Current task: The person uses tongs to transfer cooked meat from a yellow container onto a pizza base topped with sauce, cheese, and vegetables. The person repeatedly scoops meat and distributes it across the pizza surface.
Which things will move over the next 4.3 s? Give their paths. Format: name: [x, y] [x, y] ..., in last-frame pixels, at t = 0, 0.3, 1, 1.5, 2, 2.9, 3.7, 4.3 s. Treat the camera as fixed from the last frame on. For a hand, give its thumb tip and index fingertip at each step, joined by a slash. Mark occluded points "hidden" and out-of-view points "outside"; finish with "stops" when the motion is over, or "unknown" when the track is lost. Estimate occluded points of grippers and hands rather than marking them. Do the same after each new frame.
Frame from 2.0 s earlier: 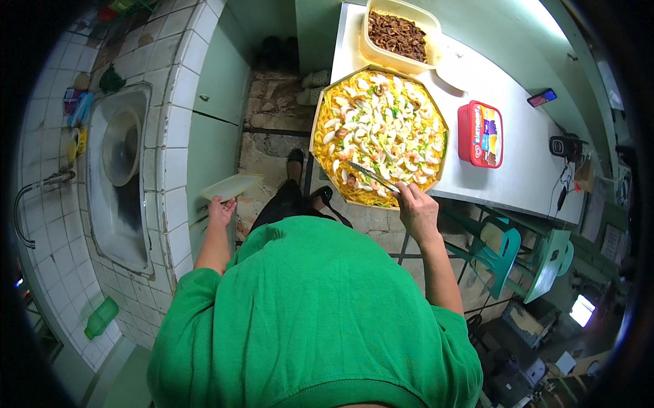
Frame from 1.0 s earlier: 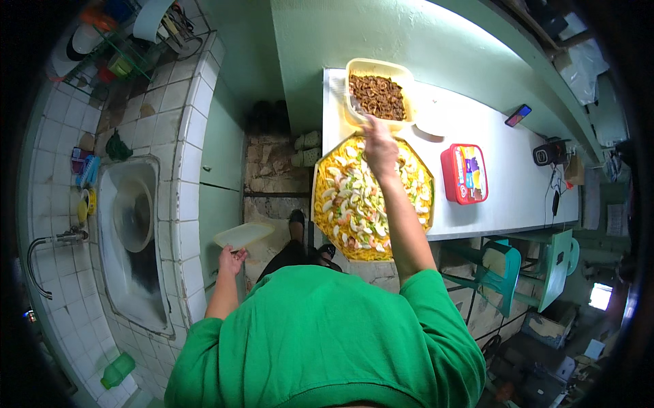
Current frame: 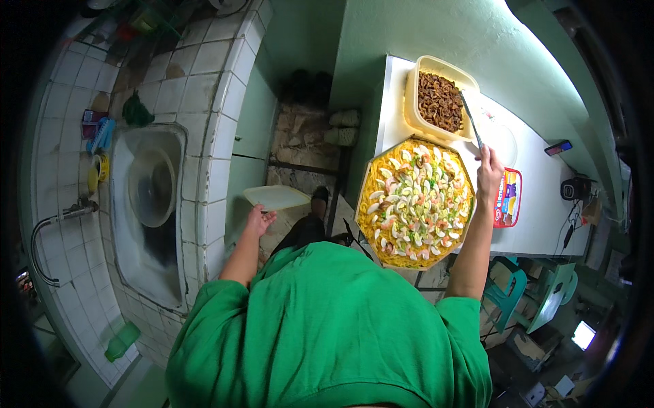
metal tongs: [473, 124] [497, 191] [493, 228] [473, 216] [475, 232] [469, 121] [485, 250] [467, 256]
translucent plastic container lid: [277, 197] [273, 205] [272, 217] [263, 219] [263, 207] [260, 204] [261, 210] [276, 197]
left hand: [262, 205]/[265, 204] [261, 212]/[264, 211] [258, 224]/[261, 223] [248, 224]/[252, 224] [247, 212]/[251, 212] [247, 209]/[251, 210] [248, 213]/[251, 213] [260, 201]/[261, 201]
right hand: [486, 148]/[480, 148] [503, 217]/[500, 211] [497, 250]/[494, 246] [478, 236]/[472, 237] [480, 254]/[479, 250] [475, 130]/[477, 133] [494, 265]/[494, 260] [478, 273]/[479, 269]

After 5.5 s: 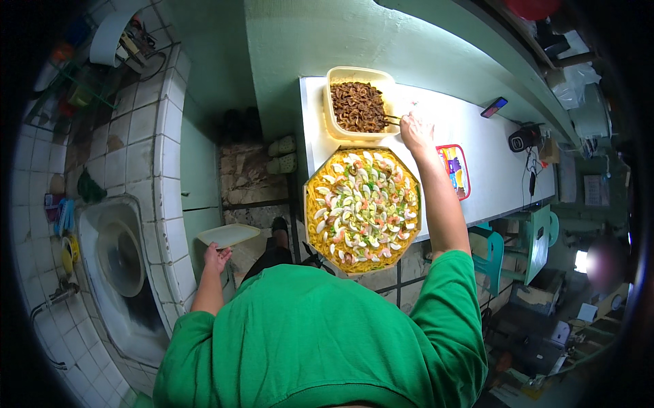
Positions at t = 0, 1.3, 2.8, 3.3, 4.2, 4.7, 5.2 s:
metal tongs: [393, 120] [398, 263] [398, 138] [397, 231] [358, 122] [382, 115] [390, 119]
translucent plastic container lid: [228, 236] [231, 253] [228, 244] [231, 243] [228, 244] [229, 250] [237, 255]
left hand: [215, 242]/[219, 243] [217, 260]/[220, 260] [215, 251]/[219, 251] [218, 250]/[221, 250] [215, 253]/[220, 254] [219, 260]/[223, 260] [227, 265]/[232, 264]
right hand: [406, 124]/[407, 124] [417, 275]/[416, 270] [415, 154]/[414, 153] [415, 249]/[416, 239] [374, 126]/[375, 127] [402, 128]/[402, 127] [410, 135]/[409, 132]

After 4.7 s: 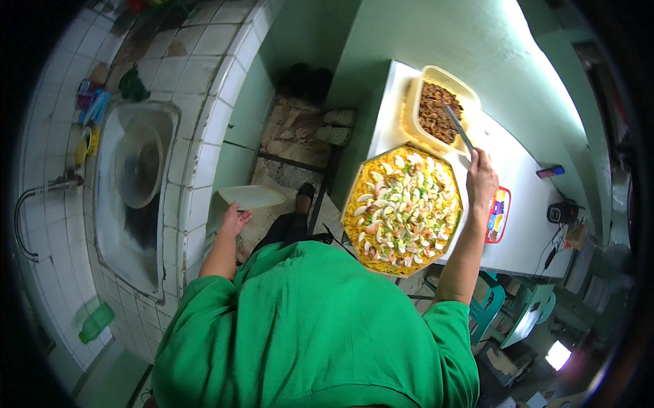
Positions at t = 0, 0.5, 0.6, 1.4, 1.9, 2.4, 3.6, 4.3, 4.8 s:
metal tongs: [461, 131] [464, 138] [467, 139] [475, 222] [445, 212] [460, 208] [432, 214] [453, 264] [421, 275]
left hand: [238, 202]/[241, 203] [244, 211]/[248, 211] [243, 212]/[248, 212] [236, 207]/[239, 207] [229, 203]/[233, 205] [231, 205]/[235, 206] [233, 198]/[236, 199] [235, 191]/[238, 193] [241, 188]/[244, 188]
right hand: [474, 152]/[473, 150] [477, 161]/[476, 159] [479, 165]/[479, 162] [479, 250]/[481, 243] [448, 236]/[453, 231] [463, 235]/[466, 229] [438, 237]/[443, 232] [455, 288]/[453, 284] [430, 295]/[428, 293]

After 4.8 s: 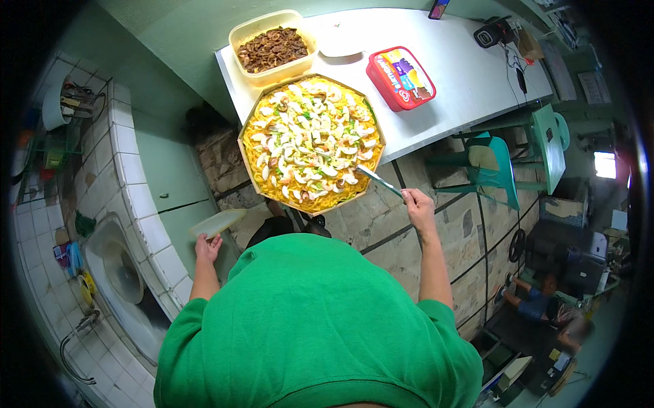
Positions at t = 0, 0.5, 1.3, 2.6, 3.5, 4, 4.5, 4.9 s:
metal tongs: [381, 182] [385, 143] [386, 142] [322, 47] [291, 35] [300, 37] [300, 56] [303, 54]
right hand: [406, 193]/[405, 193] [403, 161]/[405, 157] [407, 158]/[408, 154] [336, 56]/[341, 57] [301, 34]/[308, 36] [315, 48]/[318, 49] [316, 63]/[319, 64] [322, 63]/[324, 62]

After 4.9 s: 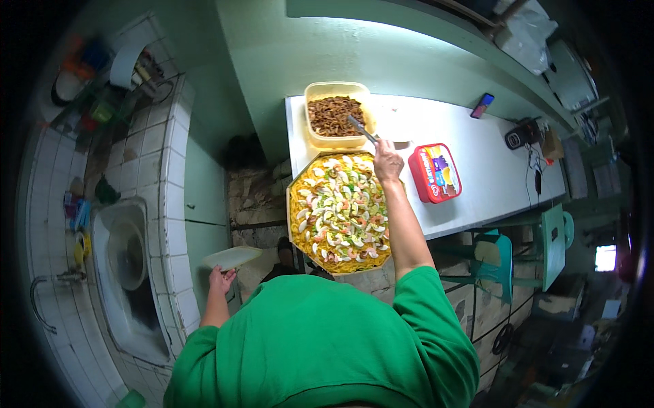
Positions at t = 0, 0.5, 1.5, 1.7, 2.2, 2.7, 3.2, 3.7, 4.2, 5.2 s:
metal tongs: [363, 131] [371, 186] [339, 109] [337, 106] [358, 195] [361, 156] [328, 109] [331, 111] [358, 215] [342, 113]
right hand: [376, 144]/[378, 143] [391, 200]/[389, 201] [354, 118]/[357, 118] [348, 109]/[352, 109] [382, 202]/[383, 203] [382, 172]/[382, 172] [339, 115]/[344, 116] [343, 117]/[347, 120] [384, 221]/[384, 220] [345, 120]/[346, 118]

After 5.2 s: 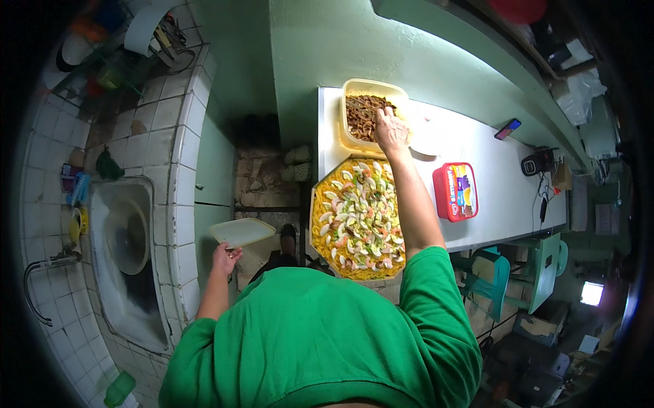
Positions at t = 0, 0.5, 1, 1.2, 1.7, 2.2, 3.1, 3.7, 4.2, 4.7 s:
metal tongs: [379, 113] [399, 109] [407, 201] [393, 255] [408, 234] [405, 119] [384, 104] [417, 198] [418, 219] [406, 133]
translucent plastic container lid: [242, 232] [234, 224] [235, 241] [237, 245] [241, 236] [237, 233] [235, 232] [228, 249] [236, 236] [233, 235]
left hand: [226, 243]/[230, 242] [220, 234]/[223, 233] [221, 248]/[224, 247] [223, 251]/[225, 252] [224, 242]/[228, 242] [223, 241]/[227, 241] [221, 242]/[224, 242] [217, 254]/[220, 254] [221, 242]/[224, 242] [220, 243]/[224, 243]
right hand: [381, 121]/[382, 119] [412, 128]/[412, 128] [431, 222]/[428, 219] [414, 269]/[410, 270] [429, 255]/[425, 253] [413, 127]/[416, 130] [397, 114]/[399, 111] [432, 221]/[433, 212] [432, 241]/[435, 233] [416, 140]/[420, 141]

